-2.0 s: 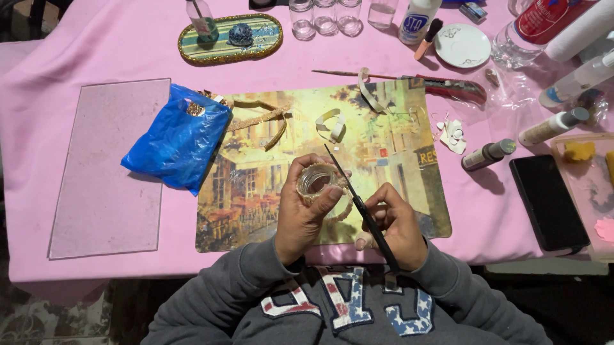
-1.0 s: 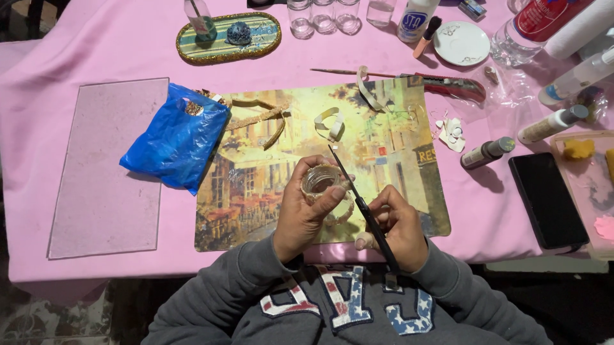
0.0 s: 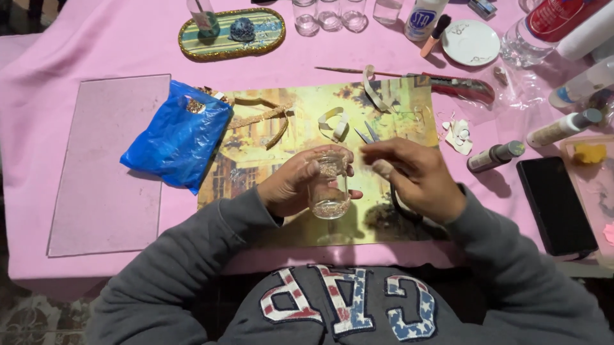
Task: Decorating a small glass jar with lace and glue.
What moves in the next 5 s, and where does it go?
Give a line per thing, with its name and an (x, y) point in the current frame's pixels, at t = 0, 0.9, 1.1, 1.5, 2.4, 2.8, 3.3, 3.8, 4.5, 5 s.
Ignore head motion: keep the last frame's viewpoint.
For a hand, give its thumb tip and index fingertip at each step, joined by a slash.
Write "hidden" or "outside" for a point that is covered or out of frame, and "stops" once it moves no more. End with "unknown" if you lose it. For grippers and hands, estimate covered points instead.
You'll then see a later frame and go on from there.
left hand: (319, 165)/(354, 157) (300, 142)/(333, 148) (303, 137)/(337, 147) (316, 147)/(336, 149) (319, 160)/(339, 143) (323, 165)/(337, 144) (315, 185)/(325, 143) (314, 181)/(320, 158) (337, 196)/(321, 118) (342, 199)/(319, 108)
right hand: (372, 162)/(363, 148) (340, 144)/(320, 139) (341, 146)/(325, 141) (338, 153)/(330, 141) (342, 167)/(326, 137) (345, 171)/(330, 139) (352, 185)/(342, 146) (348, 182)/(341, 147) (337, 194)/(307, 151) (339, 196)/(304, 161)

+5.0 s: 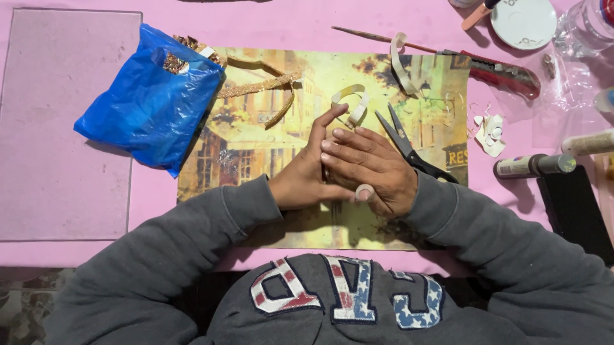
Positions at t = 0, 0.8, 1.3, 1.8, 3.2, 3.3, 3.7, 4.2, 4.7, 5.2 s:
left hand: (358, 200)/(343, 101) (356, 191)/(354, 112) (357, 207)/(344, 115) (347, 191)/(337, 105) (344, 175)/(336, 121) (345, 177)/(337, 120) (348, 184)/(337, 118) (346, 182)/(334, 117) (347, 190)/(334, 121) (348, 189)/(336, 122)
right hand: (359, 200)/(323, 158) (367, 205)/(331, 173) (364, 165)/(342, 139) (356, 161)/(344, 133) (350, 173)/(355, 143) (350, 174)/(356, 140) (352, 172)/(363, 131) (348, 174)/(361, 133) (354, 175)/(360, 151) (353, 171)/(358, 151)

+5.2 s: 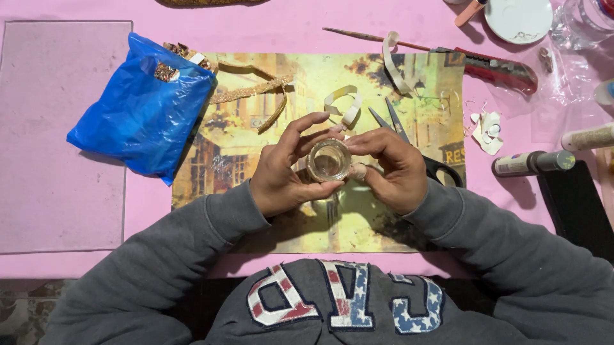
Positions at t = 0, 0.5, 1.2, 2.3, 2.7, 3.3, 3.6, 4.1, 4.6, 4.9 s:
left hand: (342, 186)/(328, 118) (343, 189)/(331, 123) (342, 186)/(328, 113) (345, 184)/(328, 112) (345, 186)/(330, 114) (344, 188)/(332, 112) (348, 184)/(324, 105) (349, 199)/(306, 102) (229, 153)/(235, 167) (265, 280)/(288, 285)
right hand: (347, 167)/(352, 147) (351, 171)/(355, 151) (349, 165)/(352, 146) (350, 170)/(355, 147) (349, 171)/(356, 150) (352, 167)/(354, 148) (354, 155)/(359, 145) (355, 151)/(354, 144) (359, 144)/(357, 140) (365, 143)/(356, 133)

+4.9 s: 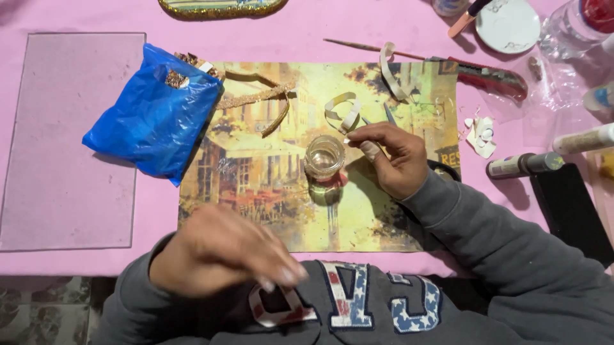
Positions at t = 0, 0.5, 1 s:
small glass jar with lace trim: (324, 160) (324, 160) (326, 145)
left hand: (265, 279)/(288, 285) (331, 188)/(339, 80) (351, 188)/(340, 85)
right hand: (365, 144)/(356, 135) (374, 180)/(349, 109) (359, 198)/(339, 114)

